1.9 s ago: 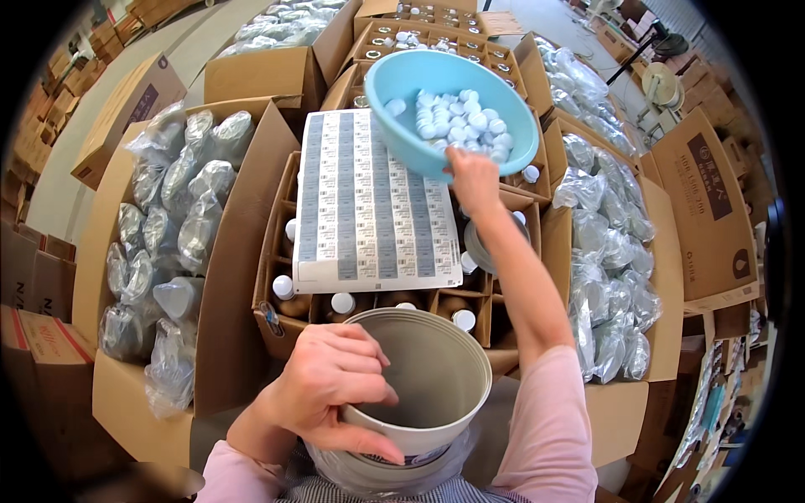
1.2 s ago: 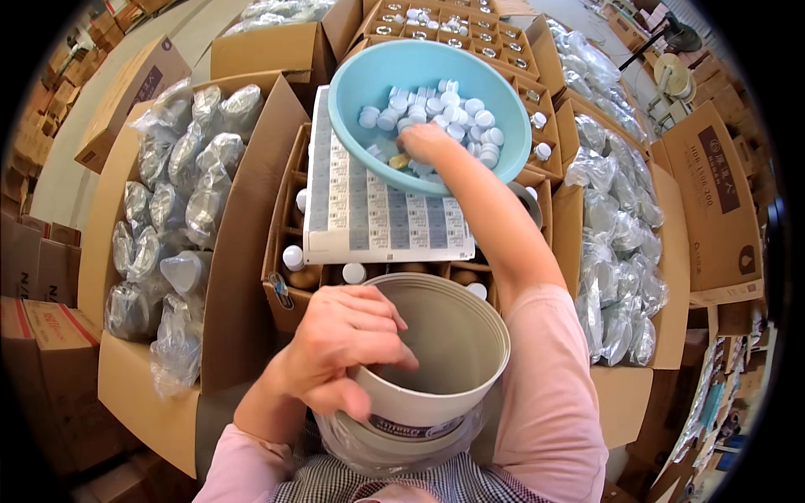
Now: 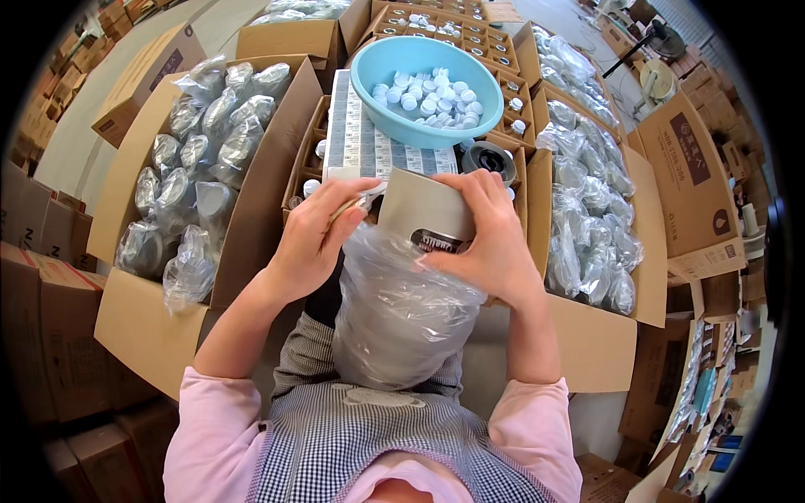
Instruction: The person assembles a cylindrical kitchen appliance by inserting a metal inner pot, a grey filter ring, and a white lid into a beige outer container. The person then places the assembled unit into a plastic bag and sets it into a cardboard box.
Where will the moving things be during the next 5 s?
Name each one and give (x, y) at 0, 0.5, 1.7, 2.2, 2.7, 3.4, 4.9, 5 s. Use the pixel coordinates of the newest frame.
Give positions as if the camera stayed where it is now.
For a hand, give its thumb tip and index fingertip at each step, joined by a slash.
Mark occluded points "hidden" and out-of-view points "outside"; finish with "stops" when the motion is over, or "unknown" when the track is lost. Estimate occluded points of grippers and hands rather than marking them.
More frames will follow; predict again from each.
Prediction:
beige cylindrical jug shell: (415, 262) (413, 270) (408, 271) (417, 266) (422, 266) (445, 269) (401, 283) (395, 284)
clear plastic bag: (402, 312) (394, 338) (405, 357) (388, 319) (396, 328) stops
small yellow-handled knife: (355, 204) (353, 237) hidden hidden hidden (359, 251) hidden hidden
black oval sticker: (438, 241) (438, 241) (448, 317) (293, 217) (300, 221) (292, 220) hidden hidden
small blue and white sticker: hidden hidden hidden hidden hidden (418, 212) hidden (405, 247)
left hand: (360, 207)/(374, 192) (378, 237)/(364, 235) (424, 342)/(382, 343) (282, 218)/(276, 239) (309, 236)/(282, 246) (385, 249)/(393, 227) (377, 248)/(404, 246) (382, 260)/(396, 257)
right hand: (422, 257)/(442, 178) (412, 319)/(450, 174) (436, 297)/(427, 178) (431, 303)/(448, 184) (444, 226)/(451, 193) (540, 188)/(517, 216) (443, 240)/(460, 225) (434, 246)/(453, 227)

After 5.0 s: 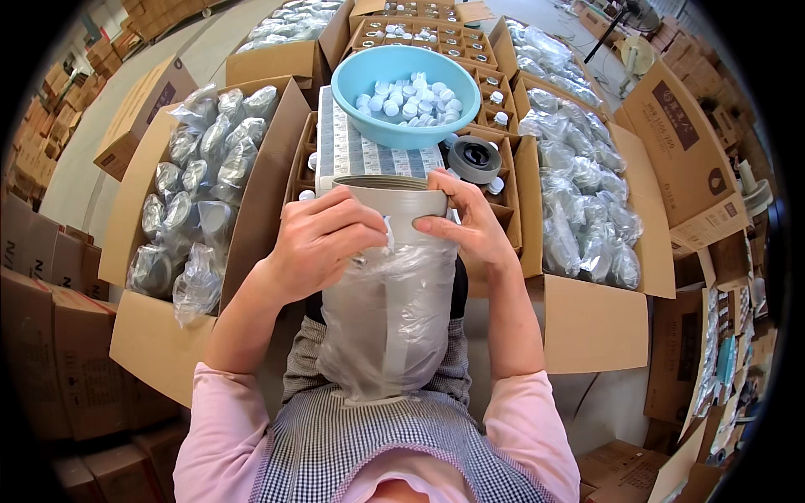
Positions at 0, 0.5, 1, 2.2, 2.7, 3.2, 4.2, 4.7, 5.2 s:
beige cylindrical jug shell: (390, 277) (399, 272) (403, 265) (382, 278) (399, 258) (408, 254) (410, 244) stops
clear plastic bag: (386, 321) (393, 317) (392, 311) (366, 337) stops
small yellow-handled knife: hidden (254, 201) (276, 230) (357, 191) (334, 154) (348, 143) hidden hidden (328, 172)
small blue and white sticker: (386, 231) (287, 198) (304, 219) hidden hidden hidden hidden hidden hidden
left hand: (364, 244)/(375, 238) (282, 197)/(280, 199) (300, 227)/(274, 228) (372, 189)/(365, 187) (349, 160)/(351, 161) (359, 147)/(353, 148) (342, 184)/(338, 179) (343, 187)/(339, 181) (346, 176)/(321, 178)
right hand: (415, 230)/(433, 212) (425, 258)/(434, 188) (426, 266)/(442, 189) (402, 385)/(398, 354) (428, 190)/(440, 201) (454, 198)/(467, 213) (367, 196)/(361, 175) (366, 192)/(362, 177) (367, 188)/(362, 178)

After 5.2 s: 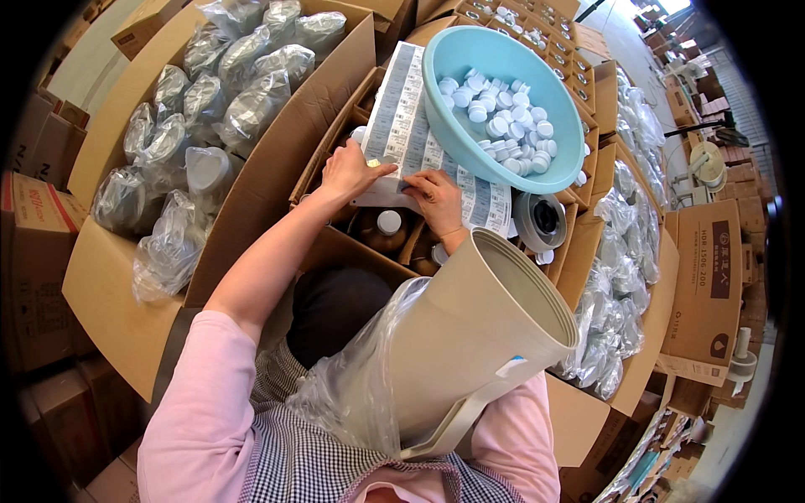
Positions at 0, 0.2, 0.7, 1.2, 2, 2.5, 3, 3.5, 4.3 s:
beige cylindrical jug shell: (453, 345) (453, 345) (453, 345) (453, 345) (453, 345) (453, 345) (433, 352) (428, 355) (426, 348)
small yellow-handled knife: (374, 163) (380, 160) (368, 144) (367, 144) (387, 142) stops
grey and white barcode label: hidden hidden hidden hidden (400, 181) (390, 194) (483, 322) (507, 339) (500, 324)
sheet of printed labels: (425, 148) (427, 148) (423, 147) (422, 146) (426, 145) (430, 159) (443, 167) stops
left hand: (389, 168)/(357, 154) (388, 173)/(363, 160) (381, 156)/(360, 143) (378, 156)/(358, 142) (398, 190)/(399, 177) (390, 194)/(394, 192) (447, 322)/(437, 311) (490, 330)/(472, 326) (476, 309)/(463, 313)
right hand: (408, 193)/(409, 180) (411, 192)/(412, 180) (407, 186)/(406, 177) (407, 184)/(405, 179) (414, 187)/(415, 182) (415, 229)/(432, 184) (582, 322)/(553, 280) (534, 345)/(535, 345) (525, 331)/(535, 335)

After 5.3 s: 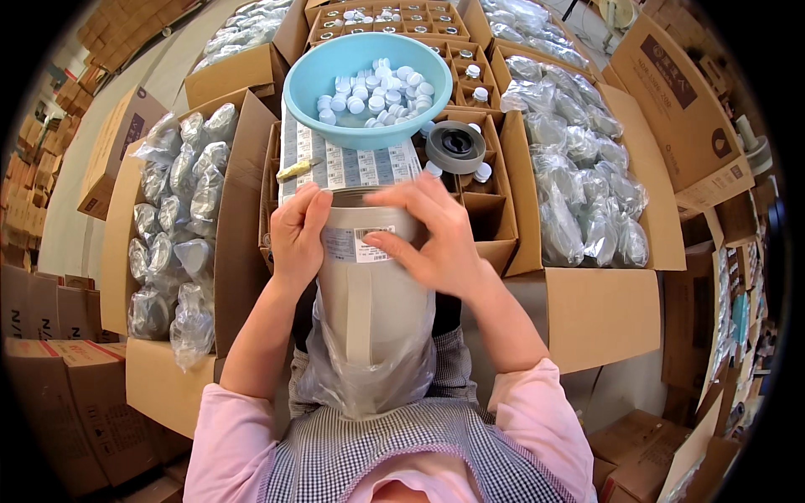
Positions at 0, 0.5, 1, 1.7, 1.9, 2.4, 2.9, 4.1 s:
beige cylindrical jug shell: (369, 296) (390, 301) (352, 289) (366, 278) (364, 281) (349, 295) (358, 283) (377, 279)
shiny silver inner flask: hidden hidden hidden (457, 183) (436, 125) (323, 108) (349, 198) (368, 219)
left hand: (323, 194)/(321, 215) (343, 257)/(335, 218) (280, 191)/(311, 224) (323, 160)/(361, 175) (337, 152)/(373, 174) (267, 69)/(318, 51) (282, 191)/(345, 157) (328, 238)/(355, 215)
right hand: (372, 234)/(382, 199) (340, 258)/(353, 219) (430, 179)/(429, 173) (449, 167)/(469, 148) (445, 93)/(468, 65) (356, 113)/(352, 24) (377, 210)/(361, 155) (450, 128)/(462, 115)

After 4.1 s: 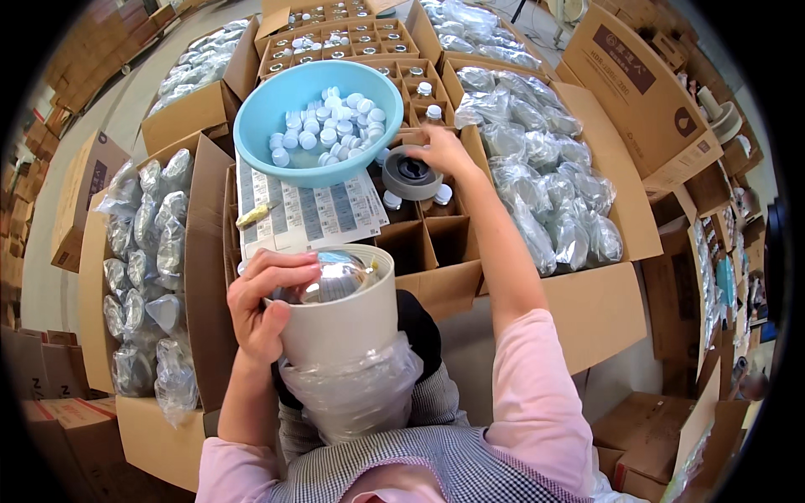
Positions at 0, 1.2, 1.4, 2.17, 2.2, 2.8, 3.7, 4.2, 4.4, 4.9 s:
beige cylindrical jug shell: (342, 337) (328, 345) (328, 345) (328, 345) (328, 345) (328, 347) (327, 350) stops
shiny silver inner flask: (324, 279) (305, 277) stops
grey threaded ring base: (413, 172) (265, 187) (259, 139) (275, 222) (287, 224) (302, 257) (297, 262) (303, 245) (252, 154) (262, 116)
left hand: (286, 305)/(312, 271) (218, 222)/(245, 185) (237, 214)/(248, 159) (239, 255)/(254, 204) (258, 261)/(270, 209) (284, 306)/(294, 239) (288, 329)/(290, 248) (294, 294)/(291, 224) (234, 196)/(236, 148) (322, 221)/(288, 130)
right hand: (406, 154)/(417, 138) (327, 193)/(325, 161) (276, 189)/(315, 94) (390, 124)/(365, 168) (400, 122)/(370, 163) (361, 155)/(313, 203) (358, 148)/(305, 209) (385, 143)/(321, 177) (298, 190)/(332, 117) (272, 136)/(294, 63)

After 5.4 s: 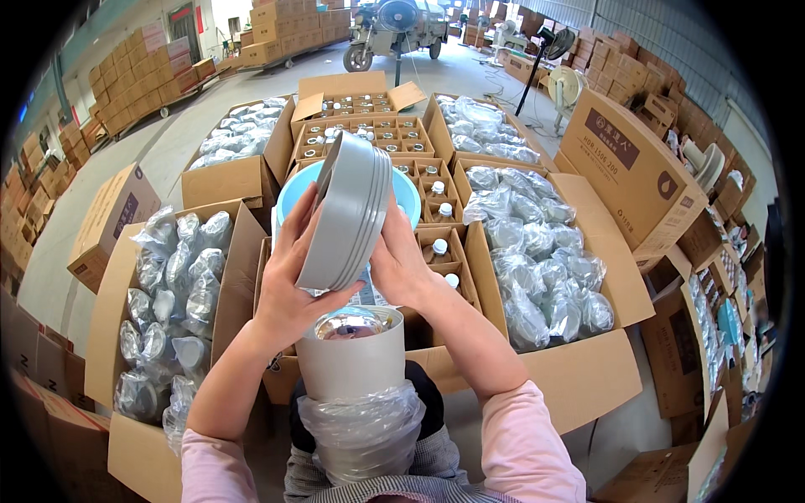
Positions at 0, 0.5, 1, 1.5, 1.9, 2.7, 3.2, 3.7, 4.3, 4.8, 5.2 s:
beige cylindrical jug shell: (355, 384) (355, 384) (355, 384) (354, 388) (355, 388) (352, 394) (357, 396) (360, 405) (355, 389) stops
grey threaded ring base: (343, 211) (345, 236) (331, 298) (345, 308) (345, 309) (341, 324) (349, 328) (353, 334) (313, 215) (335, 216) (243, 225)
left hand: (351, 287)/(334, 202) (332, 301)/(339, 242) (300, 356)/(313, 289) (314, 316)/(334, 297) (319, 320)/(333, 305) (307, 360)/(330, 320) (339, 351)/(321, 320) (345, 353)/(324, 330) (290, 247)/(299, 219) (352, 288)/(327, 200) (279, 278)/(262, 243)
right hand: (354, 216)/(351, 174) (372, 226)/(359, 218) outside outside outside (385, 267)/(343, 288) (379, 270)/(337, 299) (379, 282)/(334, 309) (314, 264)/(339, 175) (331, 223)/(344, 172) (326, 286)/(336, 258)

